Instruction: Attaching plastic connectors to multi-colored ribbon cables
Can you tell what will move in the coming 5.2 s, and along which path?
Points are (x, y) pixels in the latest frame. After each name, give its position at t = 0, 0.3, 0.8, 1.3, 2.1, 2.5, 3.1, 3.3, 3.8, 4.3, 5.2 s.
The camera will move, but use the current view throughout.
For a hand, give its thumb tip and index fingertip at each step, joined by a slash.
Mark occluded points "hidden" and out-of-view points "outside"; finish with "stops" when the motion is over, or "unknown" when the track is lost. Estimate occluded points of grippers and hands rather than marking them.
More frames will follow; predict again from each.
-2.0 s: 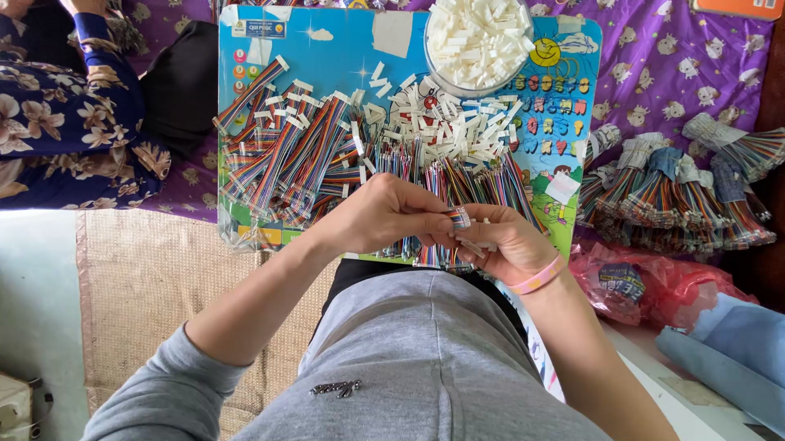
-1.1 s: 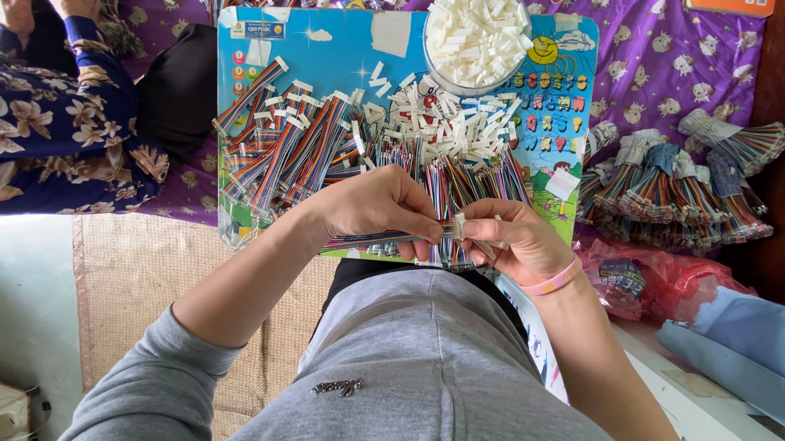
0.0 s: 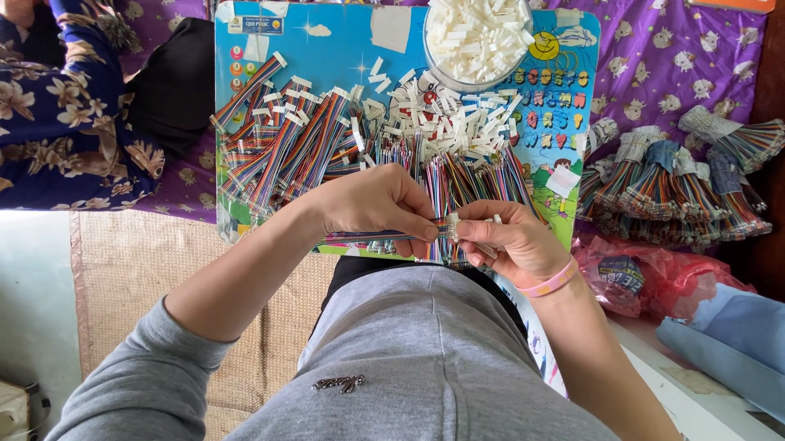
multicolored ribbon cable: (388, 235) (385, 234) (385, 235) (383, 235) (391, 243) (400, 244) (402, 236) (407, 222) (405, 232) (378, 199) (326, 139)
white plastic connector: (454, 227) (450, 225) (452, 226) (447, 228) (456, 232) (453, 230) (450, 230) (452, 220) (452, 218) (409, 172) (327, 85)
handful of white plastic connectors: (489, 240) (487, 237) (488, 239) (489, 227) (494, 228) (490, 229) (482, 232) (483, 225) (482, 222) hidden hidden
left hand: (434, 238)/(442, 237) (430, 241)/(439, 240) (431, 238)/(438, 239) (426, 234)/(432, 237) (438, 242)/(441, 248) (445, 240)/(449, 252) (438, 238)/(436, 257) (443, 227)/(439, 249) (434, 217)/(440, 236) (356, 130)/(346, 92) (486, 211)/(488, 226)
right hand: (461, 229)/(454, 221) (455, 226)/(447, 216) (460, 229)/(450, 218) (452, 231)/(447, 223) (454, 237)/(456, 228) (451, 235)/(450, 225) (444, 234)/(446, 228) (449, 225)/(449, 219) (449, 224)/(447, 217) (538, 226)/(554, 221) (482, 215)/(478, 229)

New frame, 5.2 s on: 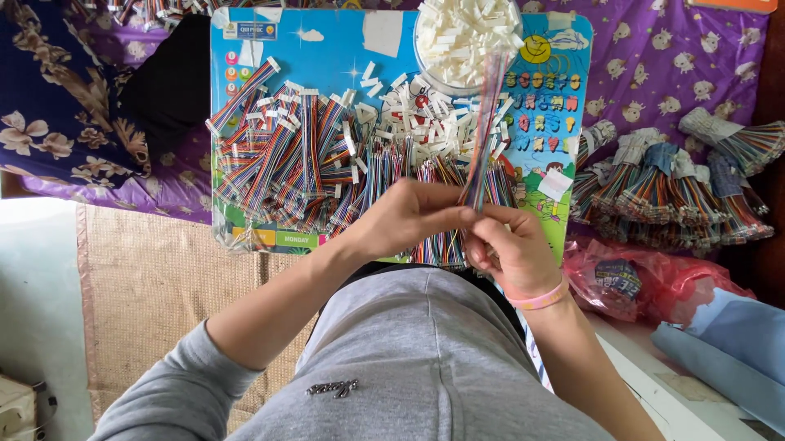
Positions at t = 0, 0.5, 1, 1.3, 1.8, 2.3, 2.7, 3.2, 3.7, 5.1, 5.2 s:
multicolored ribbon cable: (482, 141) (435, 159) (421, 187) (424, 231) (419, 236) (415, 242) (415, 225) (403, 237) (389, 234) stops
handful of white plastic connectors: hidden (486, 234) (480, 251) (488, 232) (503, 197) (503, 203) (505, 201) (501, 205) (475, 213) (475, 231) (475, 230)
left hand: (467, 215)/(471, 229) (457, 188)/(466, 200) (411, 119)/(429, 124) (460, 188)/(463, 199) (451, 205)/(448, 215) (454, 206)/(458, 219) (452, 196)/(458, 207) (452, 202)/(458, 208) (433, 205)/(439, 211) (430, 218)/(433, 225) (430, 220)/(433, 227)
right hand: (467, 219)/(463, 233) (447, 234)/(457, 254) (441, 252)/(447, 271) (466, 175)/(454, 178) (462, 177)/(452, 176) (454, 182)/(448, 180) (466, 172)/(455, 181) (464, 177)/(452, 184) (473, 196)/(455, 183) (453, 209)/(440, 200) (454, 205)/(442, 202)

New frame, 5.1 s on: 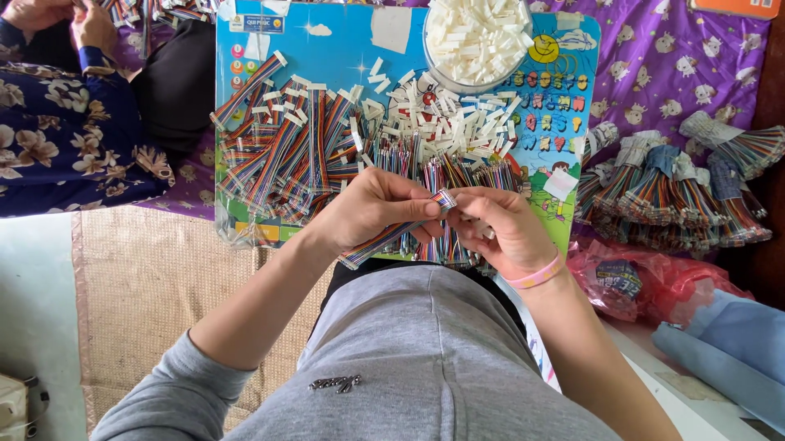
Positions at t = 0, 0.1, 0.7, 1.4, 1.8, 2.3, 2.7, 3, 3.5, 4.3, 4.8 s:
multicolored ribbon cable: (392, 233) (394, 230) (379, 235) (385, 231) (385, 229) (382, 234) (388, 235) (396, 225) (401, 212) (398, 208) (351, 175)
white plastic connector: (453, 196) (451, 195) (453, 216) (455, 221) (455, 223) (452, 228) (445, 224) (447, 221) (449, 210) (451, 204) (417, 157)
handful of white plastic connectors: (482, 227) (482, 226) (489, 236) (494, 236) (497, 222) (494, 226) (483, 226) (485, 225) (482, 217) (479, 226) hidden
left hand: (440, 212)/(443, 220) (440, 215)/(443, 222) (433, 237)/(436, 239) (433, 233)/(440, 234) (435, 236)/(442, 237) (432, 234)/(437, 239) (432, 232)/(438, 240) (427, 229)/(434, 245) (434, 216)/(430, 235) (432, 214)/(417, 216) (400, 175)/(393, 184)
right hand: (460, 205)/(447, 195) (462, 201)/(450, 198) (461, 221)/(451, 207) (462, 224)/(454, 214) (457, 227)/(453, 218) (455, 235)/(456, 226) (444, 229)/(445, 221) (444, 226)/(446, 218) (448, 217)/(448, 209) (451, 207)/(449, 202) (484, 184)/(478, 191)

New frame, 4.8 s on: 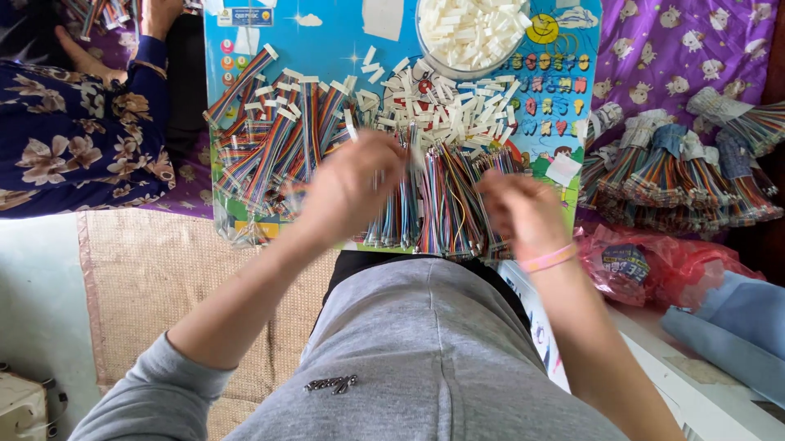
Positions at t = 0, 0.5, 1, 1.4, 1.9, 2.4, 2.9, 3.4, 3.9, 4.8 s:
multicolored ribbon cable: (350, 172) (307, 116) stops
multicolored ribbon cable: hidden hidden (491, 208) (487, 178) (476, 145) (443, 159) (432, 215) (416, 224) (394, 204) (405, 239)
white plastic connector: (416, 151) (323, 63) stops
handful of white plastic connectors: hidden hidden hidden hidden hidden hidden hidden (507, 179) (481, 193) (478, 209)
left hand: (400, 170)/(393, 179) (387, 136)/(382, 114) (451, 203)/(453, 201) (478, 195)/(483, 205) (482, 211)/(497, 223) (468, 173)/(474, 190) (466, 169)/(469, 180) (462, 184)/(465, 195) (429, 162)/(438, 168) (453, 229)/(457, 233)
right hand: (487, 176)/(481, 183) (491, 249)/(508, 242) (499, 233)/(507, 237) (482, 216)/(498, 240) (464, 219)/(467, 235) (451, 231)/(464, 252) (488, 159)/(466, 178) (453, 162)/(453, 158) (478, 176)/(459, 160) (449, 196)/(439, 175)

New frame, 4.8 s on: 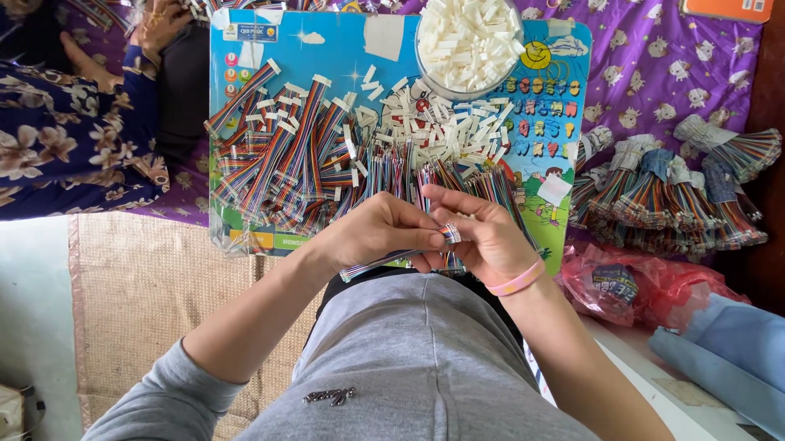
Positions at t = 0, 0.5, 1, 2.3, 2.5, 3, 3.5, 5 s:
multicolored ribbon cable: (395, 254) (391, 245) (375, 243) (367, 243) (367, 243) (369, 245) (380, 228) (266, 149)
white plastic connector: hidden (441, 223) (443, 229) (433, 234) (431, 235) (422, 232) (426, 224) (302, 109)
handful of white plastic connectors: (467, 225) (469, 232) (479, 247) (472, 253) (475, 235) (466, 238) (466, 231) hidden
left hand: (442, 244)/(445, 249) (439, 243)/(444, 246) (427, 246)/(426, 251) (417, 242)/(419, 247) (416, 242)/(419, 248) (409, 243)/(413, 253) (412, 232)/(410, 252) (397, 190)/(401, 184)
right hand: (439, 212)/(430, 192) (449, 238)/(441, 221) (455, 235)/(447, 222) (445, 236)/(437, 228) (440, 239)/(436, 230) (426, 238)/(428, 233) (429, 228)/(430, 223) (497, 240)/(511, 249)

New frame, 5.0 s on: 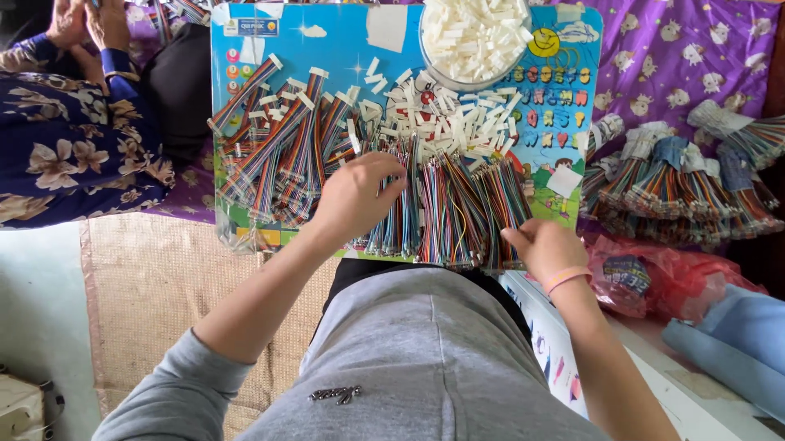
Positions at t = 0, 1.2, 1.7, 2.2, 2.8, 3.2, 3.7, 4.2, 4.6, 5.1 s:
multicolored ribbon cable: (510, 214) (450, 144) (436, 163) (425, 233) (413, 239) (417, 242) (413, 242) (397, 223) (398, 244) (405, 241)
handful of white plastic connectors: hidden hidden (496, 232) hidden hidden hidden hidden (473, 207) (476, 232) (481, 232)
left hand: (401, 182)/(405, 175) (471, 202)/(478, 214) (449, 146)/(461, 159) (461, 201)/(460, 209) (456, 206)/(457, 215) (458, 211)/(458, 222) (463, 211)/(467, 217) (436, 190)/(441, 196) (447, 224)/(450, 229) (457, 228)/(461, 231)
right hand: (504, 231)/(518, 240) (473, 219)/(466, 216) (457, 227)/(462, 235) (473, 171)/(464, 177) (469, 179)/(456, 179) (480, 173)/(464, 201) (470, 174)/(456, 191) (468, 198)/(453, 169) (461, 210)/(455, 186) (457, 209)/(447, 196)

